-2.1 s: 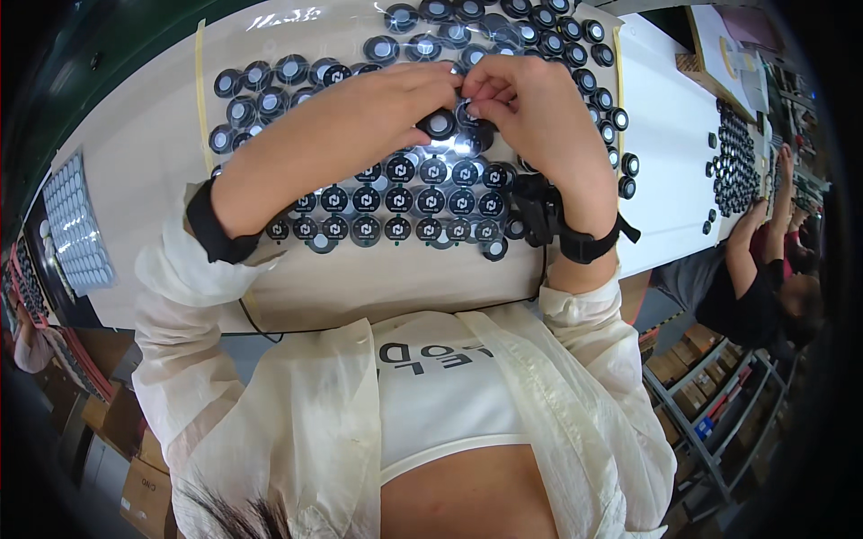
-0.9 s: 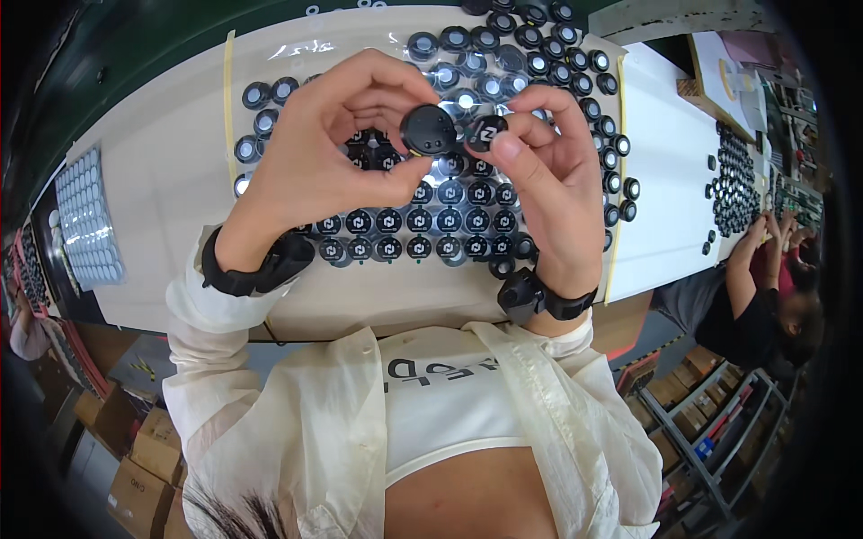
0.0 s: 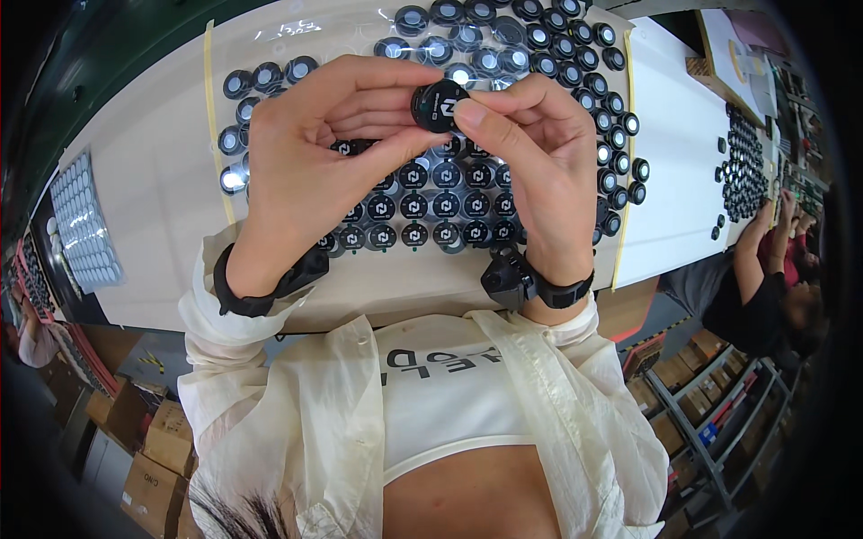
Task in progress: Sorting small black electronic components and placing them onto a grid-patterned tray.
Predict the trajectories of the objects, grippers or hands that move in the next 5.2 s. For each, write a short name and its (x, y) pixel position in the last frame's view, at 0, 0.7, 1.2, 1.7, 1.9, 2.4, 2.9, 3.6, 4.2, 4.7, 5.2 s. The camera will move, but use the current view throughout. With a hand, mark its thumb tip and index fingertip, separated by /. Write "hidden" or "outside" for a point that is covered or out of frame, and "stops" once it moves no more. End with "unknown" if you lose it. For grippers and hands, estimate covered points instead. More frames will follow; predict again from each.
black round component: (438, 106) (410, 64) hidden hidden hidden hidden hidden hidden hidden hidden hidden
black round component: hidden hidden hidden (419, 57) (448, 111) (442, 118) (431, 114) (451, 110) (440, 104) hidden hidden
round black logo sticker: (445, 106) (413, 64) hidden hidden hidden hidden hidden hidden hidden hidden hidden
round black logo sticker: hidden hidden hidden (478, 144) (476, 149) (476, 164) (473, 119) (457, 111) (444, 104) hidden hidden
left hand: (427, 139)/(423, 71) (393, 87)/(405, 32) outside (412, 71)/(436, 35) (437, 145)/(459, 112) (434, 136)/(454, 104) (436, 164)/(450, 90) (432, 147)/(446, 73) (423, 140)/(438, 70) outside outside
right hand: (468, 120)/(475, 104) (432, 116)/(436, 65) (523, 99)/(521, 68) (488, 146)/(485, 124) (488, 146)/(485, 128) (507, 176)/(505, 167) (490, 133)/(498, 99) (483, 125)/(485, 100) (464, 115)/(464, 97) (539, 82)/(531, 49) (501, 120)/(498, 93)

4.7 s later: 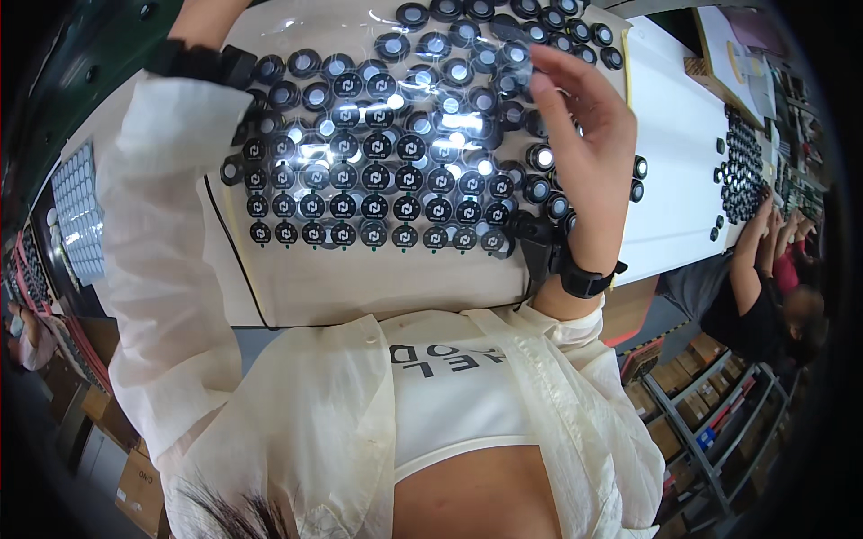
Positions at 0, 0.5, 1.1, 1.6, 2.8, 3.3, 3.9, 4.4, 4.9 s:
black round component: hidden hidden (433, 84) (433, 91) (402, 97) (429, 104) (430, 108) (411, 63) hidden
round black logo sticker: (444, 150) (444, 150) (432, 149) (423, 155) (434, 97) (437, 103) (434, 107) (414, 61) hidden
clear plastic sticker sheet: (379, 140) (379, 140) (379, 140) (365, 151) (373, 145) stops
left hand: outside outside (429, 101)/(447, 65) (438, 107)/(465, 58) (406, 132)/(408, 71) (413, 142)/(433, 69) (409, 143)/(434, 70) (405, 92)/(428, 31) outside
right hand: (531, 74)/(523, 41) (495, 113)/(491, 86) (452, 140)/(445, 132) (466, 161)/(463, 151) (459, 108)/(461, 82) (462, 114)/(465, 86) (457, 115)/(458, 91) (450, 99)/(442, 62) (536, 89)/(527, 61)

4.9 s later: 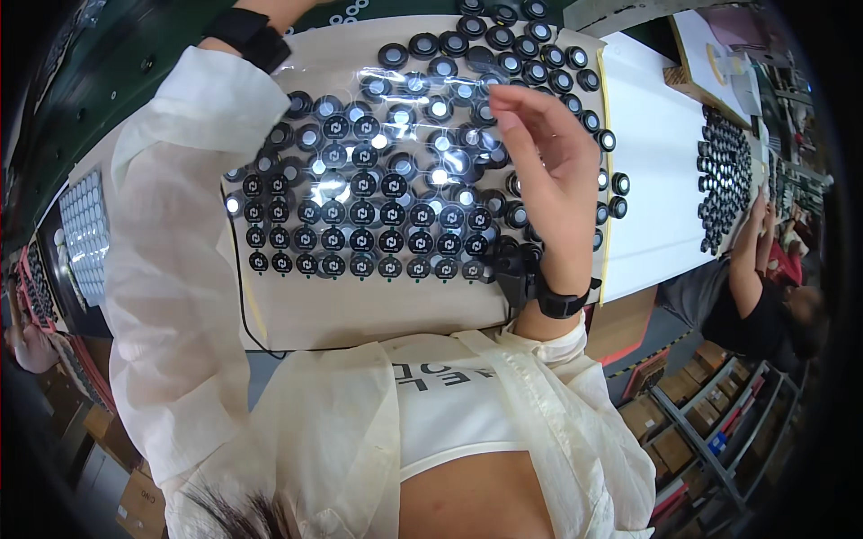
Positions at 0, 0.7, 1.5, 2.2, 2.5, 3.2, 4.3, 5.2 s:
black round component: hidden (457, 58) (440, 154) (416, 139) (418, 148) (430, 151) hidden hidden
round black logo sticker: (422, 214) (422, 214) (422, 221) (461, 165) (442, 155) (434, 151) hidden hidden
left hand: outside (464, 72)/(459, 47) (430, 171)/(451, 140) (398, 166)/(425, 112) (398, 175)/(421, 117) (402, 170)/(426, 119) outside (442, 176)/(473, 149)
right hand: (520, 124)/(512, 98) (438, 213)/(436, 192) (448, 237)/(446, 228) (470, 177)/(478, 150) (460, 163)/(461, 137) (455, 156)/(453, 140) (485, 131)/(478, 105) (467, 215)/(471, 206)

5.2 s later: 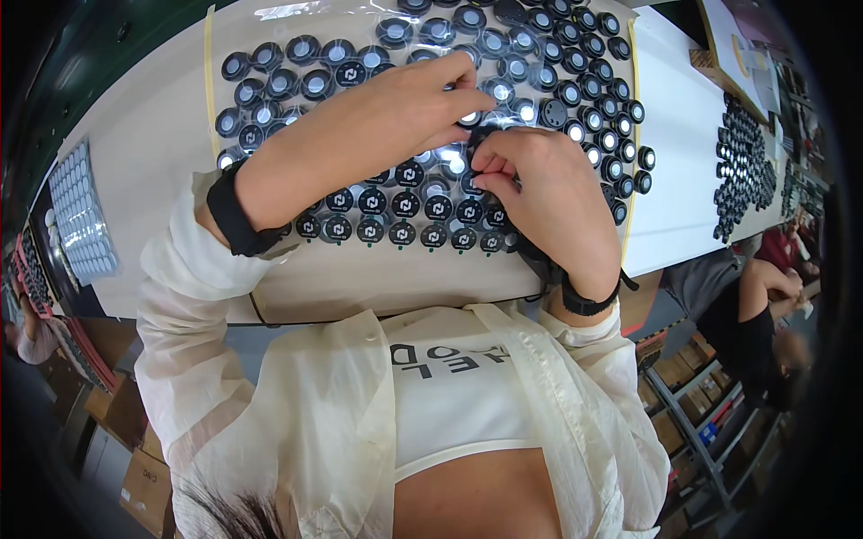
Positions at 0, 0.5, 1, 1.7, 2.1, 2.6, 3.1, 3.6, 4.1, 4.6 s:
black round component: (468, 116) (475, 121) (481, 89) (447, 94) (448, 100) (449, 98) hidden hidden hidden hidden
round black logo sticker: (473, 182) (473, 192) (529, 132) (467, 99) (455, 100) (453, 98) hidden hidden hidden hidden
round black logo sticker: (422, 144) (422, 144) (422, 144) (422, 144) (422, 144) (422, 144) (422, 144) (412, 145) (409, 157) (455, 137)
clear plastic sticker sheet: (380, 135) (382, 139) (385, 138) (385, 138) (385, 138) (385, 138) (385, 138) (385, 138) (375, 146) (403, 119)
left hand: (458, 135)/(492, 106) (459, 139)/(498, 109) (477, 91)/(497, 64) (438, 138)/(447, 57) (431, 138)/(446, 67) (434, 129)/(451, 63) outside (381, 144)/(411, 67) (408, 183)/(411, 80) (426, 140)/(427, 63)
right hand: (485, 178)/(490, 169) (497, 200)/(501, 195) (536, 144)/(554, 118) (487, 105)/(492, 82) (474, 106)/(477, 88) (469, 106)/(473, 92) (513, 92)/(508, 56) (429, 145)/(430, 120) (432, 155)/(437, 142) (490, 140)/(501, 124)

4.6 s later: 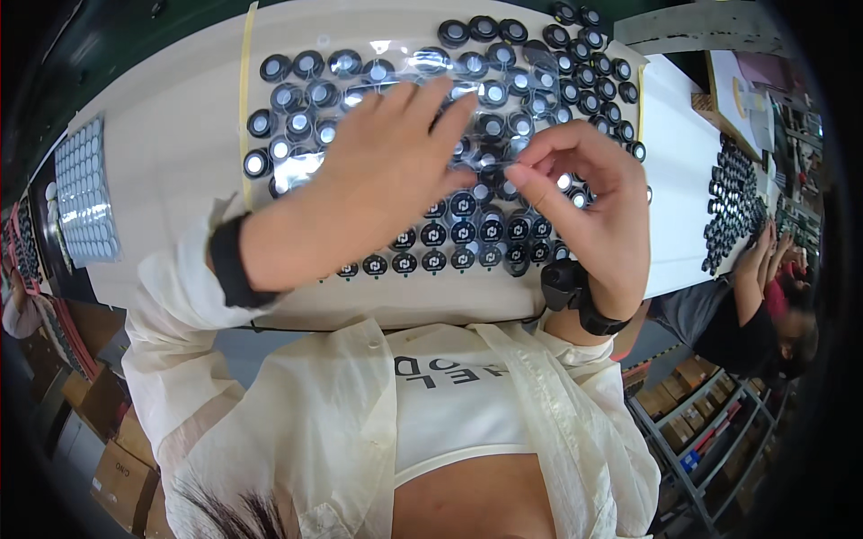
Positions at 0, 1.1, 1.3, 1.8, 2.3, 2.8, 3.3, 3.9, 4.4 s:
black round component: hidden (452, 96) (436, 106) (457, 97) (471, 115) (471, 113) (438, 39) hidden hidden
black round component: hidden hidden hidden hidden hidden hidden hidden (278, 66) (261, 32)
round black logo sticker: (492, 164) (510, 120) (484, 124) (488, 114) (478, 115) (476, 114) (442, 39) hidden hidden
round black logo sticker: (409, 109) (409, 109) (409, 109) (409, 109) (409, 109) (409, 109) (409, 109) (409, 109) (395, 122)
clear plastic sticker sheet: (434, 141) (422, 156) stops
left hand: (451, 164)/(462, 92) (449, 133)/(472, 57) (437, 141)/(453, 35) (445, 138)/(456, 66) (450, 148)/(460, 85) (455, 143)/(462, 83) (428, 46)/(438, 5) (281, 27)/(251, 32) (281, 52)/(273, 17)
right hand: (520, 170)/(530, 156) (518, 133)/(527, 117) (499, 134)/(505, 117) (499, 124)/(505, 101) (496, 122)/(501, 104) (488, 123)/(495, 111) (467, 120)/(463, 76) (470, 145)/(471, 114) (410, 121)/(411, 100)

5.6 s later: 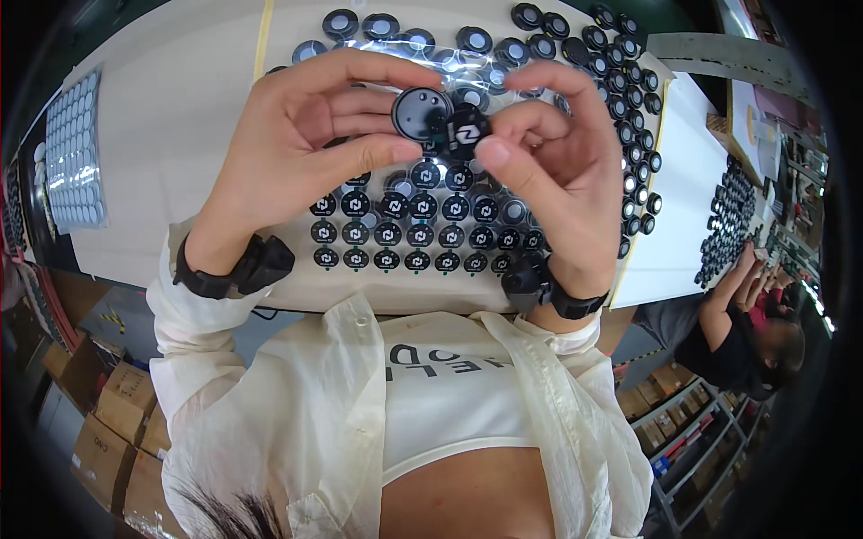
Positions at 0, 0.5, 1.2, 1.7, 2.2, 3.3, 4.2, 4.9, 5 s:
black round component: (422, 116) (442, 113) (442, 114) (428, 9) hidden hidden hidden hidden hidden
black round component: (341, 24) (341, 24) (341, 24) (341, 24) (341, 24) (341, 28) (439, 108) (464, 99) (466, 105)
round black logo sticker: (465, 133) (458, 116) (449, 114) (430, 9) hidden hidden hidden hidden hidden
round black logo sticker: (465, 99) (465, 99) (465, 99) (465, 99) (465, 99) (469, 118) (463, 128) (485, 119) (492, 112)
left hand: (403, 158)/(427, 79) (418, 146)/(437, 73) (421, 144)/(441, 79) (422, 11)/outside outside (363, 15)/(312, 16) (431, 127)/(457, 88) (432, 133)/(448, 63) (436, 138)/(446, 66)
right hand: (489, 144)/(499, 105) (474, 132)/(471, 92) (462, 129)/(464, 91) (476, 104)/(492, 38) (508, 121)/(505, 83) (469, 121)/(480, 104) (489, 136)/(489, 122) (503, 123)/(507, 83) (502, 122)/(505, 82)

